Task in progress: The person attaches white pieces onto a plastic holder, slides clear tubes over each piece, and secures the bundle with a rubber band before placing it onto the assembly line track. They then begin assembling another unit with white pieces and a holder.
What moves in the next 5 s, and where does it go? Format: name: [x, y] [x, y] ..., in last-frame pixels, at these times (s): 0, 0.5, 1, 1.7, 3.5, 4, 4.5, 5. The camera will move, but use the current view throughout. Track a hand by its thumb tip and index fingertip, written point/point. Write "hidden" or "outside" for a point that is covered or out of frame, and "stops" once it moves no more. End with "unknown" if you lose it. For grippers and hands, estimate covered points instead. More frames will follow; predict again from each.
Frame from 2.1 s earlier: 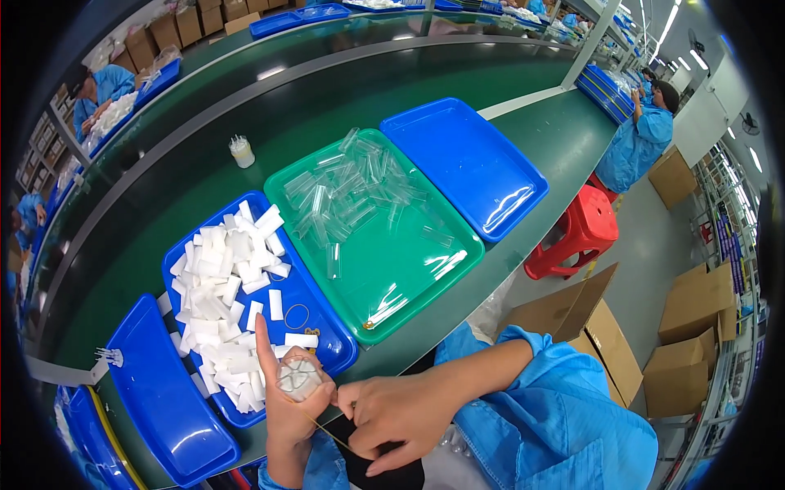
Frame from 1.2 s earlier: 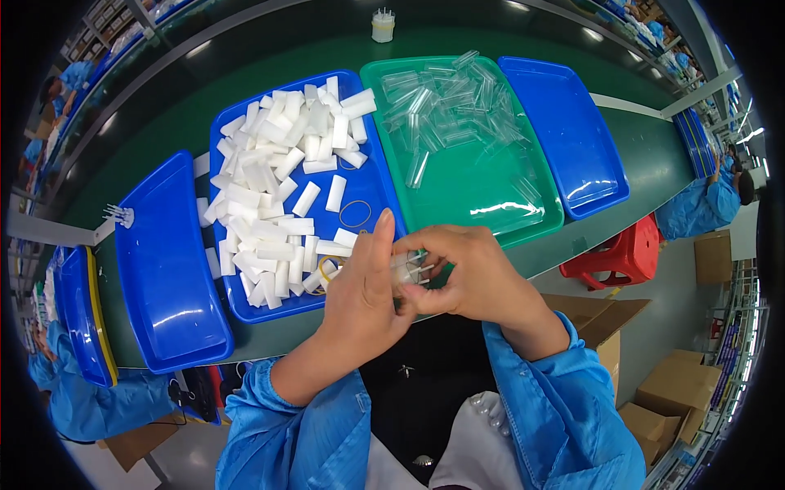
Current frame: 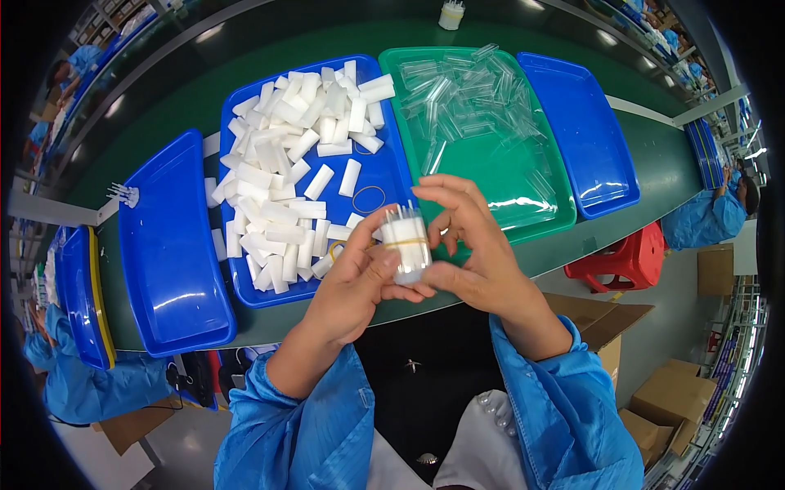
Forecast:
banded bundle of white pieces in clear tubes: [406, 246] [409, 246] [412, 240] [408, 251] [416, 251] [418, 251] [430, 248] [424, 255]
left hand: [401, 258]/[398, 214] [390, 242]/[402, 217] [409, 270]/[388, 201] [409, 292]/[393, 211] [410, 284]/[404, 213] [406, 287]/[406, 222] [428, 298]/[410, 212] [413, 293]/[409, 225]
right hand: [413, 279]/[418, 200] [411, 287]/[398, 224] [421, 285]/[415, 195] [422, 286]/[412, 213] [431, 294]/[421, 207] [424, 289]/[416, 219] [451, 290]/[434, 196] [431, 299]/[421, 215]

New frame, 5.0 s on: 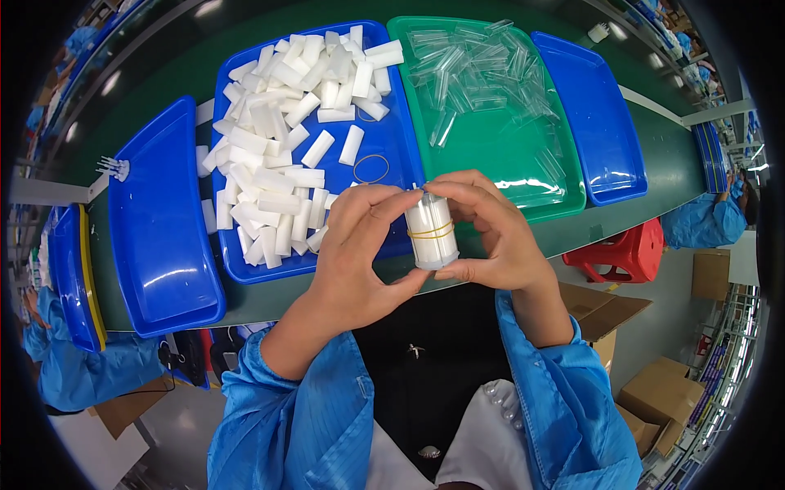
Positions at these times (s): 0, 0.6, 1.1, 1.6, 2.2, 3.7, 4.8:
banded bundle of white pieces in clear tubes: [432, 230] [434, 227] [431, 224] [440, 226] [448, 225] [444, 240] [466, 223]
left hand: [417, 271]/[418, 197] [428, 268]/[417, 188] [421, 260]/[420, 190] [423, 259]/[425, 190] [437, 261]/[426, 186] [451, 265]/[427, 193] [432, 260]/[386, 169]
right hand: [437, 279]/[431, 187] [460, 272]/[442, 174] [438, 268]/[435, 179] [445, 269]/[444, 176] [456, 271]/[450, 175] [477, 231]/[425, 183] [457, 210]/[403, 193]

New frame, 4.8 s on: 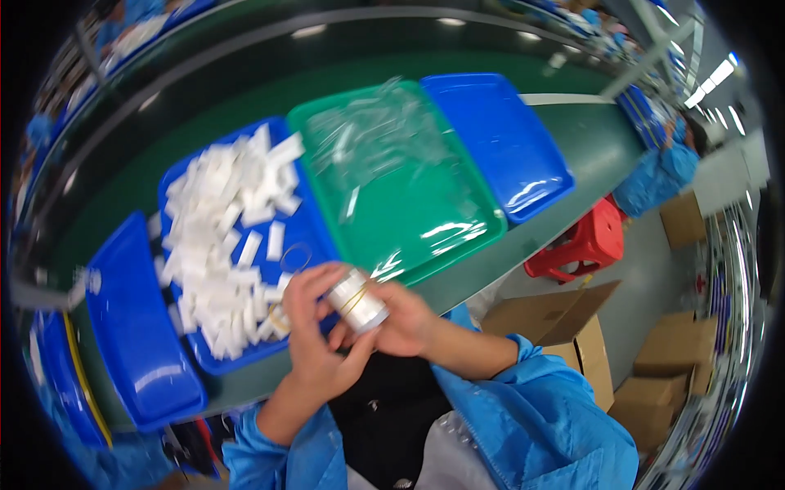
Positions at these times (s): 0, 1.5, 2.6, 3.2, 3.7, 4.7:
banded bundle of white pieces in clear tubes: [356, 301] [413, 127] [335, 51] [433, 50] stops
left hand: [364, 329]/[293, 266] [266, 384]/[251, 371] [266, 382]/[268, 374] [269, 381]/[270, 375] [234, 399]/[236, 397] [99, 278]/[89, 257]
right hand: [371, 280]/[324, 276] [414, 183]/[430, 133] [333, 72]/[352, 51] [366, 103]/[373, 89] [378, 172]/[376, 133] [427, 228]/[441, 182]

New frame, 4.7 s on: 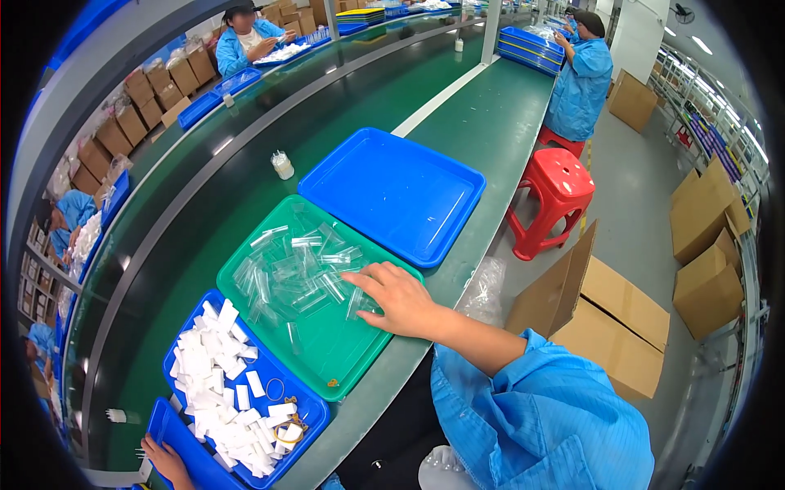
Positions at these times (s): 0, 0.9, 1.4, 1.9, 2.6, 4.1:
white plastic pronged holder: [146, 452] [177, 473] [184, 486] [227, 483] [273, 462] [276, 458]
white plastic piece: [282, 409] [282, 409] [281, 409] [280, 399] [289, 389] [302, 424]
left hand: [159, 446]/[143, 433] [184, 475]/[174, 472] outside [283, 476]/[264, 478] [322, 462]/[304, 457] [316, 455]/[298, 446]
right hand: [364, 313]/[346, 275] [366, 294]/[355, 280] [297, 410]/[280, 404] [294, 398]/[266, 394] [294, 386]/[275, 372] [308, 411]/[293, 401]

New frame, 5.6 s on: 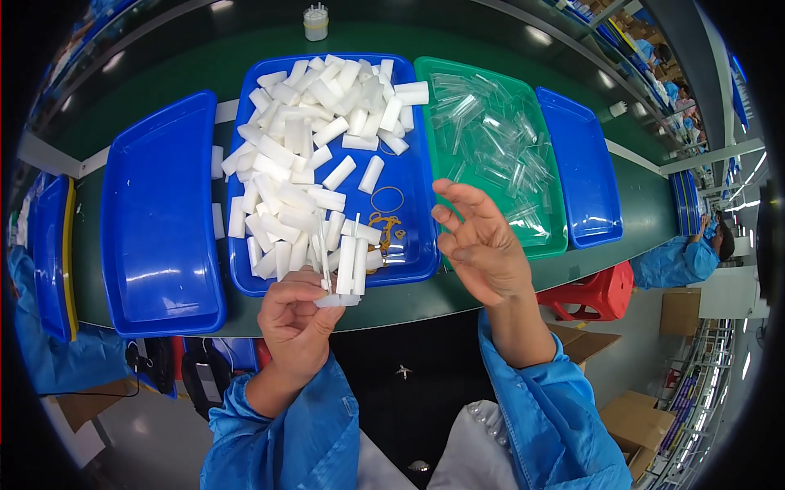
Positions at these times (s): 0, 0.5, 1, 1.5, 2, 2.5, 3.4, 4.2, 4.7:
white plastic pronged holder: [339, 287] [329, 289] [332, 291] [342, 295] [348, 301] [372, 301] [382, 284] [388, 283] [386, 289]
white plastic piece: [351, 265] [345, 268] [350, 272] [358, 277] [364, 279] [384, 283] [397, 285] hidden hidden
white plastic piece: [370, 174] [370, 184] [370, 176] [376, 182] [383, 189] [392, 198] [397, 246] [407, 270] [407, 277]
left hand: [340, 311]/[314, 295] [329, 313]/[308, 292] [334, 313]/[316, 292] [342, 316]/[327, 297] [351, 320]/[338, 305] [370, 316]/[368, 313] [374, 315]/[392, 307] stops
right hand: [453, 259]/[448, 184] [387, 179]/[375, 176] [387, 180]/[371, 170] [383, 180]/[365, 166] [382, 176]/[368, 165] [404, 195]/[386, 189] [407, 238]/[377, 218] [416, 258]/[396, 237] [418, 260]/[402, 244]

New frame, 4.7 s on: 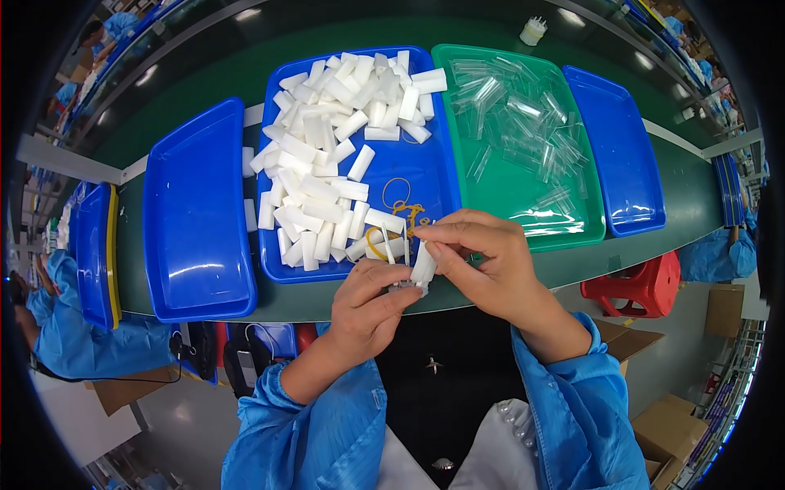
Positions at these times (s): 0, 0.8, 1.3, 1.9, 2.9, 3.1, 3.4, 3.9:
white plastic pronged holder: [410, 277] [401, 282] [374, 278] [377, 275] [399, 280] [403, 278] [402, 291] [394, 289]
white plastic piece: [424, 263] [407, 275] [382, 257] [382, 257] hidden hidden hidden hidden
white plastic piece: [362, 163] [362, 163] [360, 168] [392, 160] [407, 240] [412, 252] [413, 269] [397, 279]
left hand: [401, 301]/[419, 292] [396, 297]/[387, 284] [378, 302]/[359, 284] [376, 295]/[372, 282] [400, 302]/[408, 295] [403, 305]/[411, 299] [401, 304]/[398, 290] [398, 303]/[392, 285]
right hand: [437, 247]/[420, 231] [419, 258]/[403, 243] [377, 164]/[367, 159] [402, 166]/[384, 162] [424, 227]/[411, 214] [428, 240]/[412, 224] [430, 261]/[413, 242] [415, 269]/[400, 252]

